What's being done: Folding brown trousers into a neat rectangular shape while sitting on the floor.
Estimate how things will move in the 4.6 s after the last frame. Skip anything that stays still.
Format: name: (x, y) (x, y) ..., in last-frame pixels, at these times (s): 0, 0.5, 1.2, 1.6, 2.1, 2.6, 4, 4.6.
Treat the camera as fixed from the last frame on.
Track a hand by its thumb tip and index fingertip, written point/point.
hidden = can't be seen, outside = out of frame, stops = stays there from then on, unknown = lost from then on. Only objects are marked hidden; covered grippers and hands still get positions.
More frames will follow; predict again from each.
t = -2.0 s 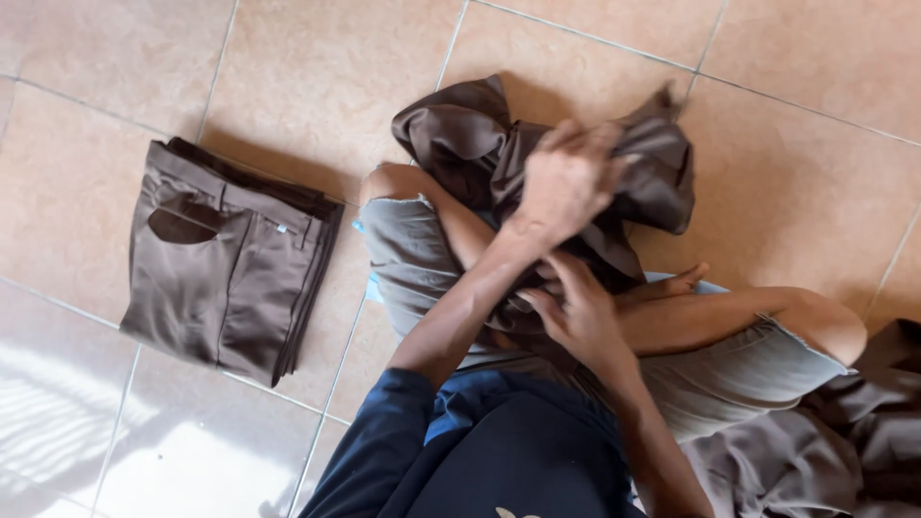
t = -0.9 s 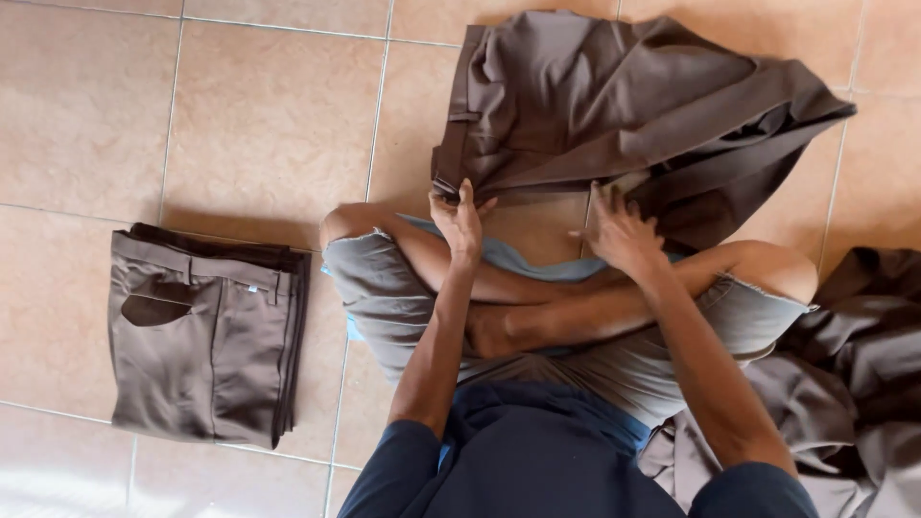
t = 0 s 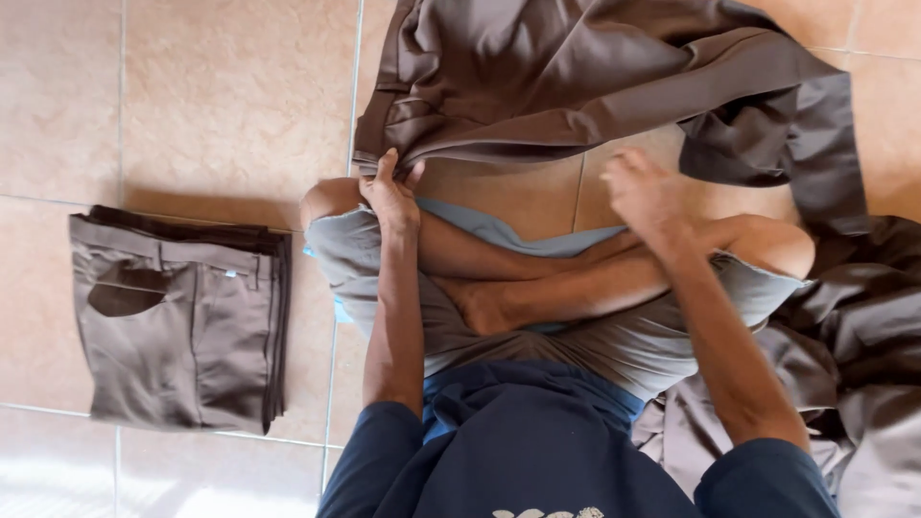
brown trousers: (604, 83) (575, 80) (606, 79) (603, 105) (591, 15) (614, 83) (551, 21) (464, 73)
left hand: (389, 151)/(376, 148) (389, 153)/(377, 148) (376, 156)/(365, 153) (360, 148)/(350, 143) (321, 14)/outside (496, 148)/(518, 178) (269, 23)/(280, 1) (444, 121)/(400, 71)
right hand: (619, 180)/(611, 168) (533, 152)/(532, 131) (588, 135)/(591, 146) (605, 166)/(603, 171) (733, 81)/(736, 85) (561, 139)/(558, 138) (697, 115)/(712, 80) (542, 169)/(534, 152)

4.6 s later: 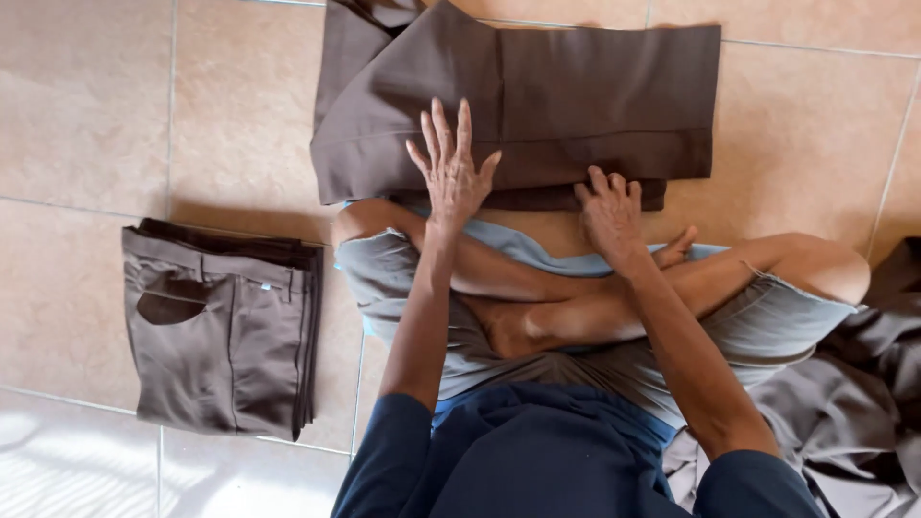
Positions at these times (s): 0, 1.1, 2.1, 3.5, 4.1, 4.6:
brown trousers: (511, 108) (504, 117) (528, 133) (533, 130) (525, 131) (517, 127)
left hand: (489, 154)/(448, 108) (505, 133)/(510, 129) (445, 121)/(459, 105) (577, 233)/(577, 190) stops
right hand: (588, 203)/(580, 186) (772, 128)/(788, 108) (637, 101)/(653, 96) (620, 157)/(628, 130) (674, 156)/(725, 135) (713, 169)/(733, 161)

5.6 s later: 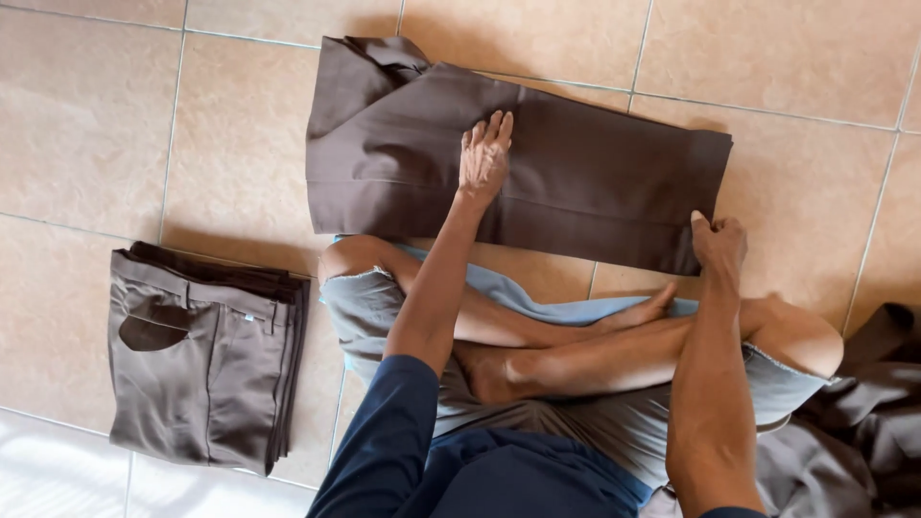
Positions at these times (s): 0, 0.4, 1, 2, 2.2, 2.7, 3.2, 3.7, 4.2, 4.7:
brown trousers: (511, 165) (515, 163) (517, 164) (431, 169) (409, 150) (430, 142) (522, 156) (561, 144) (551, 140) (585, 145)
left hand: (507, 143)/(511, 118) (528, 151)/(516, 118) (530, 159)/(518, 121) (457, 151)/(492, 147) (432, 165)/(434, 160) (437, 187)/(425, 184) (577, 209)/(566, 201) (603, 168)/(589, 155) (537, 168)/(523, 157) (497, 217)/(486, 208)
right hand: (700, 218)/(713, 222) (710, 201)/(749, 200) (687, 193)/(723, 163) (578, 148)/(582, 139) (498, 152)/(504, 151) (562, 172)/(574, 175) (707, 192)/(730, 191) (767, 205)/(775, 206) (728, 200)/(738, 205) (770, 192)/(802, 198)

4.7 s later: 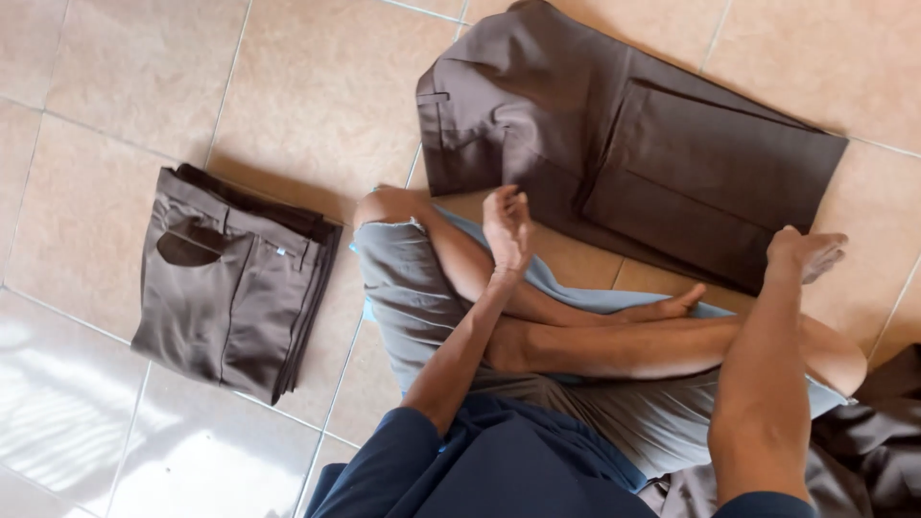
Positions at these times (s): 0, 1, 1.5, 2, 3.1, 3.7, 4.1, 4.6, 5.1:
brown trousers: (619, 151) (599, 149) (605, 142) (610, 147) (597, 140) (607, 158) (610, 155) (613, 157) (605, 146)
left hand: (528, 199)/(518, 189) (472, 144)/(462, 165) (493, 175)/(444, 167) (581, 194)/(568, 152) (585, 192)/(573, 152) (545, 135)/(539, 114) (484, 90)/(471, 64) (487, 85)/(460, 104) (444, 50)/(407, 8)
right hand: (792, 224)/(822, 234) (663, 223)/(708, 193) (668, 229)/(712, 197) (658, 221)/(705, 191) (786, 207)/(797, 212) (779, 227)/(805, 234) stops

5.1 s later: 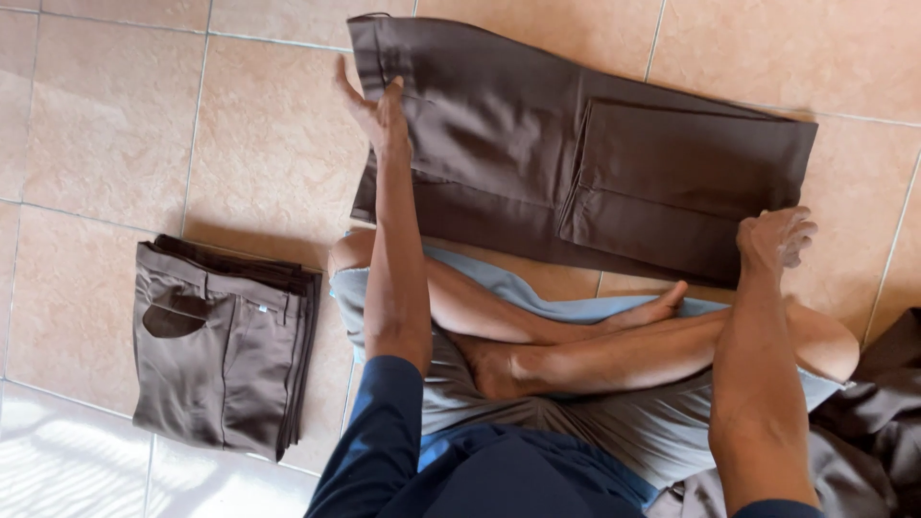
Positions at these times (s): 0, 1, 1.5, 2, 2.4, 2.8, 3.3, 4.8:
brown trousers: (573, 161) (584, 175) (601, 197) (486, 167) (504, 150) (548, 150) (548, 153) (550, 160)
left hand: (398, 92)/(354, 60) (572, 206)/(572, 184) (587, 230)/(588, 227) (542, 239)/(557, 236) (506, 239)/(525, 235) (520, 249)/(521, 251) (447, 189)/(439, 193) (506, 152)/(509, 110)
right hand: (765, 218)/(787, 219) (804, 218)/(822, 230) (865, 156)/(879, 154) (450, 141)/(465, 146) (593, 203)/(606, 213) (634, 191)/(649, 195) (640, 184)/(645, 192) (604, 126)/(601, 111)

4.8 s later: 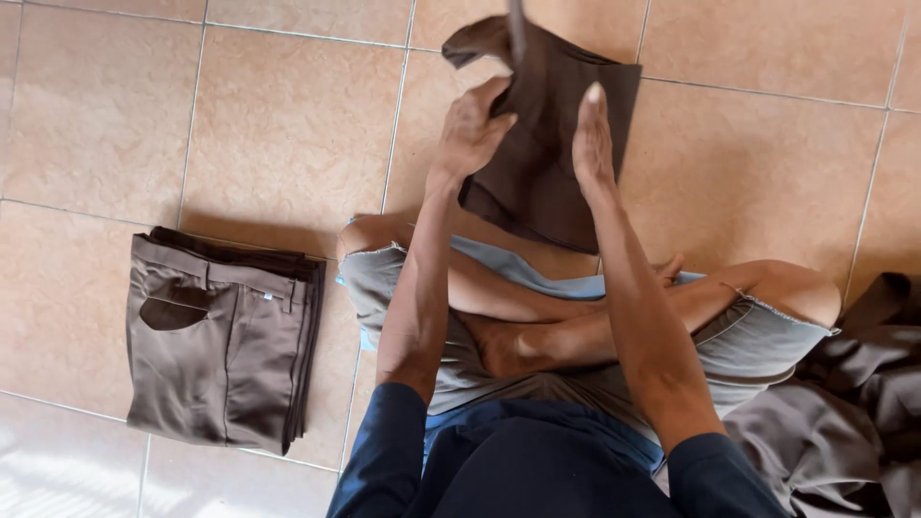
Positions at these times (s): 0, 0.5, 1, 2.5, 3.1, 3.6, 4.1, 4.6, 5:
brown trousers: (547, 137) (598, 89) (561, 142) (572, 136) (576, 139) (586, 130) (602, 119) (605, 130) (604, 141)
left hand: (507, 126)/(509, 85) (603, 168)/(610, 157) (494, 222)/(490, 212) (504, 198)/(501, 197) (519, 208)/(510, 214) (485, 160)/(445, 147) (495, 149)/(476, 147) (555, 230)/(551, 232) (493, 194)/(483, 185)
right hand: (596, 105)/(590, 94) (685, 140)/(669, 125) (596, 213)/(607, 223) (608, 199)/(566, 228) (581, 208)/(595, 216) (618, 196)/(635, 203) (665, 143)/(681, 139) (644, 208)/(661, 213) (648, 233)/(675, 228)

